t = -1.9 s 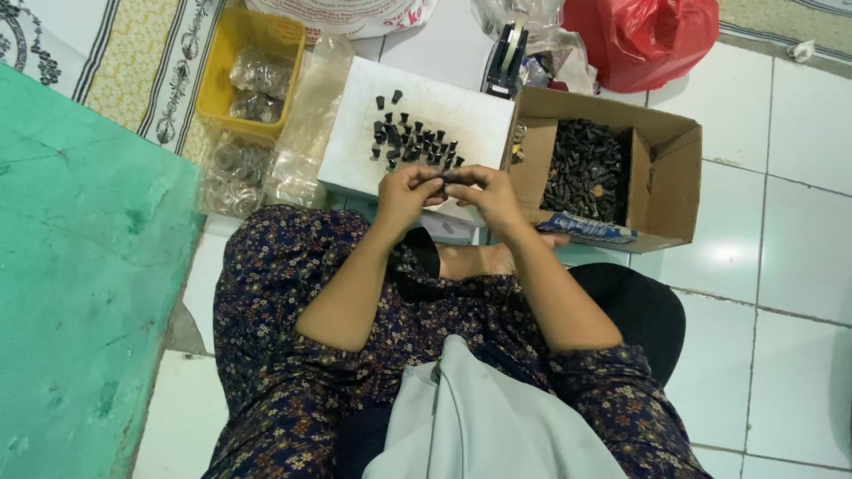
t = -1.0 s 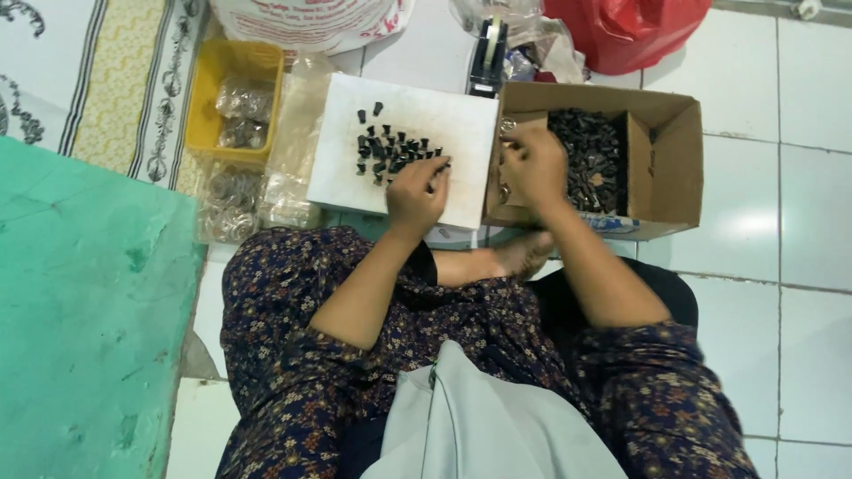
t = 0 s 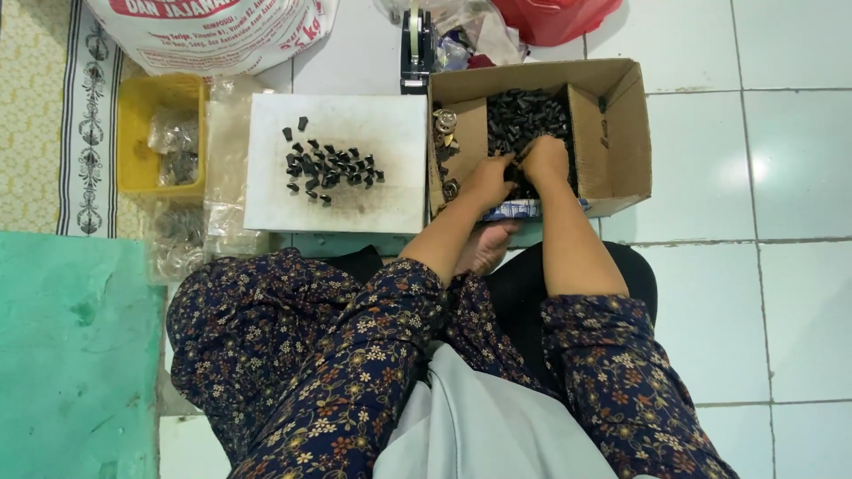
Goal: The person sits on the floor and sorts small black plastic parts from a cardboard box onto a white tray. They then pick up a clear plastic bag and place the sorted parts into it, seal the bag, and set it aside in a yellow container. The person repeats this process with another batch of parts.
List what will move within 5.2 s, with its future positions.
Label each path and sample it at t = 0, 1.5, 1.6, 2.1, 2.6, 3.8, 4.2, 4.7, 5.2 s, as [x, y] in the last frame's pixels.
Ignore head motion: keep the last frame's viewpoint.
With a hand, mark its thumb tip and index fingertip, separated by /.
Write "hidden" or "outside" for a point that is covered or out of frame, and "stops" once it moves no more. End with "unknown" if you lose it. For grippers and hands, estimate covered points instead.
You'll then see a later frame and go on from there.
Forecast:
small black plastic part: [516, 161] [432, 182] [426, 194] [416, 225] [419, 232] hidden hidden hidden hidden
left hand: [511, 184]/[512, 155] [437, 195]/[431, 182] [430, 204]/[424, 192] [410, 231]/[407, 222] [414, 239]/[412, 231] [400, 187]/[400, 176] [544, 167]/[549, 156] [546, 185]/[542, 166] [534, 176]/[528, 154]
right hand: [534, 160]/[530, 163] [439, 177]/[443, 167] [427, 188]/[428, 180] [415, 227]/[420, 219] [417, 236]/[420, 229] [458, 147]/[460, 133] [564, 159]/[563, 150] [560, 160]/[558, 168] [549, 160]/[548, 156]

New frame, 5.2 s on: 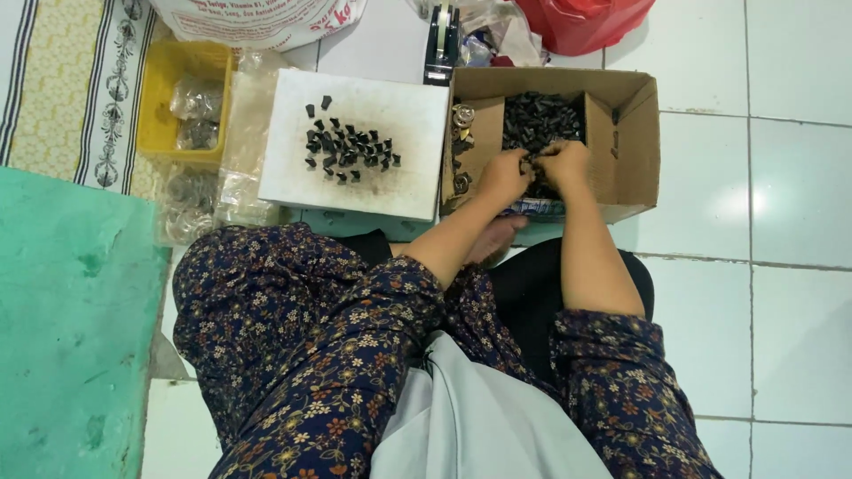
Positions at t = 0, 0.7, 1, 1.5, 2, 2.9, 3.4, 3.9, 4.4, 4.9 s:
small black plastic part: [528, 162] [512, 159] [514, 160] [497, 160] [462, 182] [436, 201] [435, 217] [391, 184] [379, 170] hidden
left hand: [526, 173]/[522, 152] [511, 162]/[509, 147] [516, 166]/[509, 150] [506, 167]/[496, 159] [457, 180]/[456, 174] [431, 201]/[429, 194] [430, 219]/[429, 212] [386, 183]/[385, 178] [372, 180]/[371, 169] [479, 174]/[482, 163]
right hand: [543, 161]/[542, 157] [517, 155]/[515, 158] [522, 153]/[518, 158] [511, 150]/[505, 155] [487, 155]/[486, 153] [439, 200]/[439, 196] [430, 218]/[433, 214] [391, 189]/[397, 178] [385, 176]/[383, 165] [561, 162]/[560, 155]

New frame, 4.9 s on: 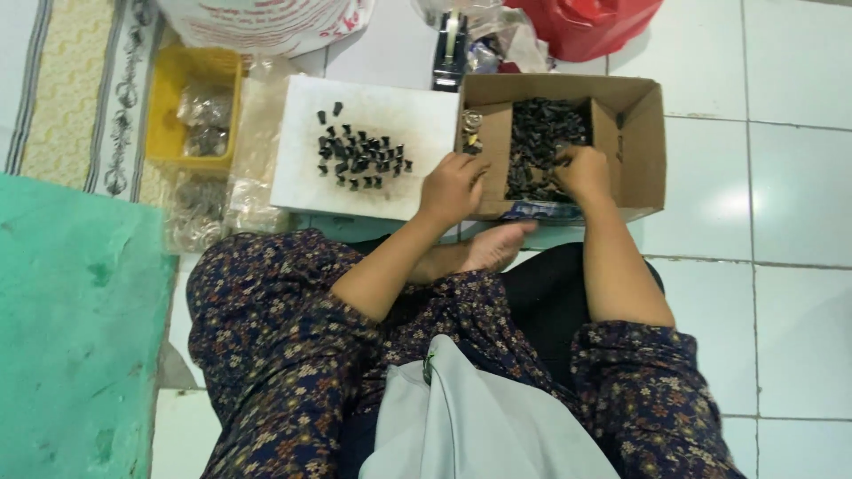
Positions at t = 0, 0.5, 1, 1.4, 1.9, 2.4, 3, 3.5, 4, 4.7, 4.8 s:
small black plastic part: hidden hidden [536, 160] [533, 162] [533, 156] [560, 140] [487, 172] [465, 207] [449, 205] [400, 171] [405, 170]
left hand: [480, 178]/[484, 167] [517, 182]/[515, 177] [521, 172]/[533, 156] [527, 165]/[531, 159] [528, 161]/[527, 154] [521, 161]/[516, 158] [481, 174]/[479, 169] [461, 209]/[459, 204] [445, 205]/[443, 201] [397, 186]/[395, 173] [398, 184]/[397, 171]
right hand: [558, 166]/[557, 159] [543, 166]/[541, 168] [535, 167]/[540, 162] [539, 164]/[545, 159] [537, 152]/[536, 154] [557, 137]/[560, 139] [491, 166]/[494, 164] [468, 211]/[469, 202] [449, 205]/[451, 200] [406, 177]/[402, 167] [407, 178]/[403, 163]

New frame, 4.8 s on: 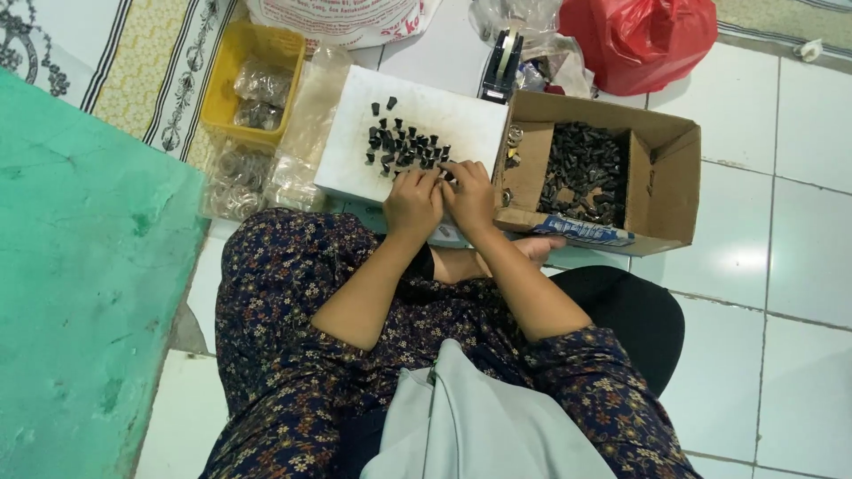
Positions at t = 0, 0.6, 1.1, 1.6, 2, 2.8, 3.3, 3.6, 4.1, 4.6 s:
small black plastic part: hidden hidden hidden hidden [583, 175] [562, 174] [612, 166] [538, 178] [508, 185] [483, 208]
left hand: [436, 186]/[437, 174] [554, 193]/[553, 190] [563, 209]/[580, 186] [560, 209]/[566, 195] [583, 175]/[579, 163] [557, 175]/[558, 169] [559, 179]/[553, 173] [528, 181]/[524, 180] [502, 182]/[500, 186] [481, 205]/[478, 206]
right hand: [442, 182]/[441, 167] [589, 200]/[594, 191] [591, 196]/[588, 199] [587, 199]/[586, 200] [580, 185]/[586, 181] [564, 173]/[567, 173] [612, 167]/[605, 165] [550, 169]/[551, 167] [516, 176]/[521, 177] [493, 202]/[494, 199]

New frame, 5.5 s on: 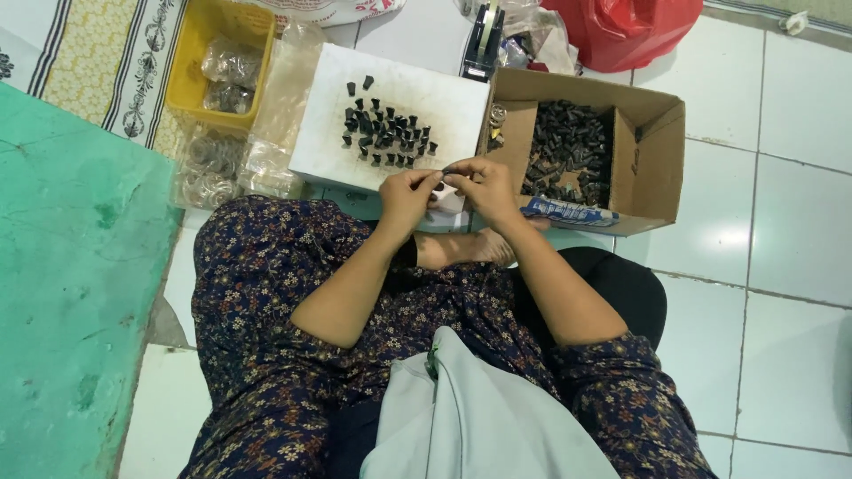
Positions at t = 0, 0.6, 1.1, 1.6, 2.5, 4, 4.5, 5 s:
small black plastic part: [445, 173] [430, 158] hidden hidden hidden hidden hidden hidden
small black plastic part: hidden hidden hidden hidden [560, 160] [528, 163] [517, 173] [514, 187]
left hand: [440, 174]/[438, 174] [425, 168]/[424, 155] [531, 175]/[530, 167] [556, 177]/[572, 152] [556, 167]/[567, 151] [519, 162]/[519, 163] [511, 168]/[510, 171] [513, 183]/[508, 182]
right hand: [447, 176]/[450, 167] [430, 168]/[430, 150] [571, 169]/[574, 159] [576, 167]/[575, 171] [561, 163]/[568, 152] [537, 162]/[545, 152] [532, 173]/[528, 162] [521, 188]/[521, 178]

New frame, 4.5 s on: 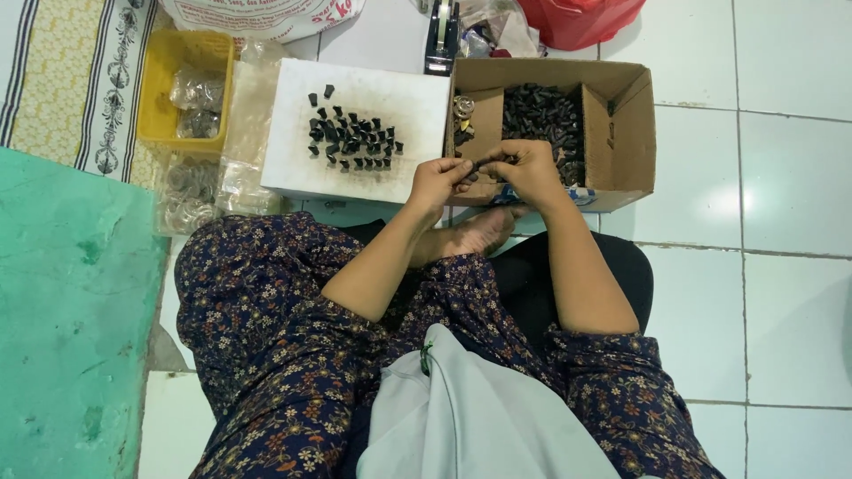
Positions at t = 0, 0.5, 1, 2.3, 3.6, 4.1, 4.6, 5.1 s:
small black plastic part: [475, 166] [474, 180] [461, 184] [398, 154] hidden hidden hidden hidden
small clear plastic bag: hidden hidden hidden hidden hidden [251, 154] [229, 152] [309, 144]
left hand: [471, 162]/[472, 165] [473, 176]/[470, 176] [461, 180]/[457, 182] [394, 178]/[391, 163] [255, 163]/[251, 167] [230, 146]/[233, 152] [175, 119]/[223, 133] [286, 165]/[297, 153]
right hand: [486, 164]/[481, 154] [478, 181]/[478, 170] [460, 187]/[459, 176] [406, 163]/[402, 146] [271, 151]/[278, 154] [262, 158]/[267, 159] [270, 215]/[251, 204] [343, 118]/[332, 147]

